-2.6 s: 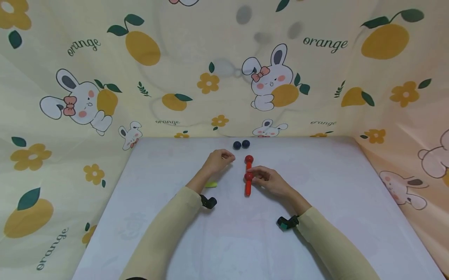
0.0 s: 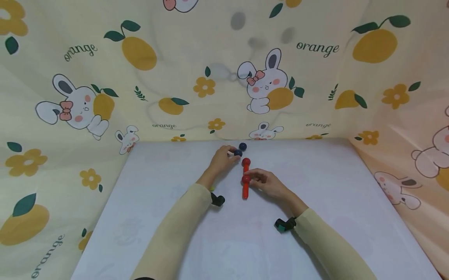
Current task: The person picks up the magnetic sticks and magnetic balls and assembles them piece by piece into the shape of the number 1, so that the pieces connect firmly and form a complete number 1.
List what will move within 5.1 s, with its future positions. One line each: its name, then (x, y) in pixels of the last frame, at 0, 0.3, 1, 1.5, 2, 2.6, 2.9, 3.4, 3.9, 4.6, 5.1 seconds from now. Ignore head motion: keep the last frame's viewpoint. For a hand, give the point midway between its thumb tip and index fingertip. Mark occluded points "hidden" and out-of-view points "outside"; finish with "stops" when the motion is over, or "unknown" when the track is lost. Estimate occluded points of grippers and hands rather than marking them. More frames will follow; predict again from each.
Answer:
dark blue magnetic ball: (238, 152) (237, 156) (237, 166) (236, 179) (235, 189) (238, 200) (240, 203) (244, 203) stops
left hand: (242, 153) (241, 156) (242, 167) (241, 178) (240, 190) (242, 201) (244, 204) (247, 204) stops

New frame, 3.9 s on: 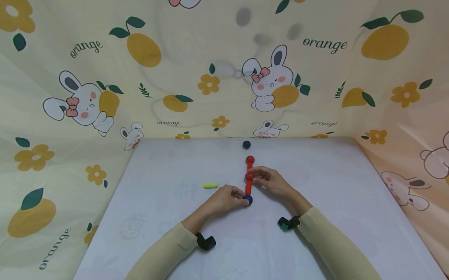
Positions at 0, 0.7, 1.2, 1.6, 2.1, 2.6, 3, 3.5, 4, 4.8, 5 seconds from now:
yellow-green magnetic stick: (210, 185) (210, 185) (210, 185) (210, 185) (210, 185) (210, 185) (210, 185) (210, 185) (211, 185) (221, 190) (225, 193)
left hand: (251, 201) (251, 200) (251, 200) (252, 200) (251, 200) (243, 195) (227, 185) (219, 183) (217, 185) (226, 191) (229, 195)

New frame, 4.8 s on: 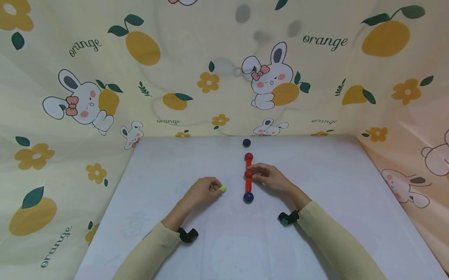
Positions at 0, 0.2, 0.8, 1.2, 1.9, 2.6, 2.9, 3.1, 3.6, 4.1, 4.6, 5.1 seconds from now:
yellow-green magnetic stick: (221, 188) (225, 191) (234, 205) (240, 208) (245, 210) stops
left hand: (226, 190) (229, 193) (240, 203) (245, 207) (250, 210) stops

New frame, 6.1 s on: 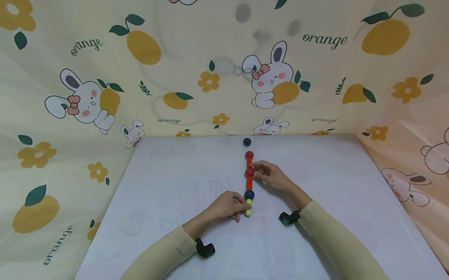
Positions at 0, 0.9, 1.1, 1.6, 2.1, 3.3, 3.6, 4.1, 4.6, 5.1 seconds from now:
dark blue magnetic ball: (247, 142) (247, 142) (247, 142) (247, 142) (246, 142) (255, 142) (257, 145) (259, 157) (259, 170) (257, 181)
right hand: (256, 171) (257, 147) (256, 143) (254, 141) (252, 141) (261, 142) (263, 145) (265, 157) (264, 170) (262, 182)

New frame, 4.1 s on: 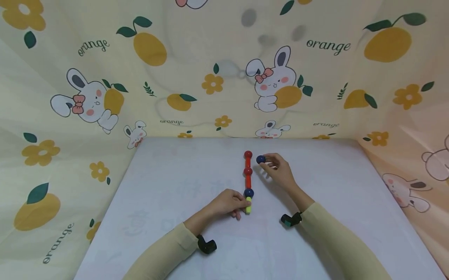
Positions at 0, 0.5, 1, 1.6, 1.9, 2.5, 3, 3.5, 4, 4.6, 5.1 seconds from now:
dark blue magnetic ball: (261, 159) (260, 173) (258, 183) (257, 195) (258, 200) (255, 213) (252, 216) (251, 216) stops
right hand: (266, 160) (265, 173) (263, 185) (263, 198) (263, 203) (261, 216) (258, 219) (257, 219) stops

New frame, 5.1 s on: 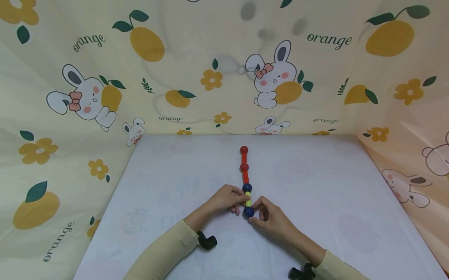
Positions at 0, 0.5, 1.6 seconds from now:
left hand: (252, 199) (251, 196) (246, 184)

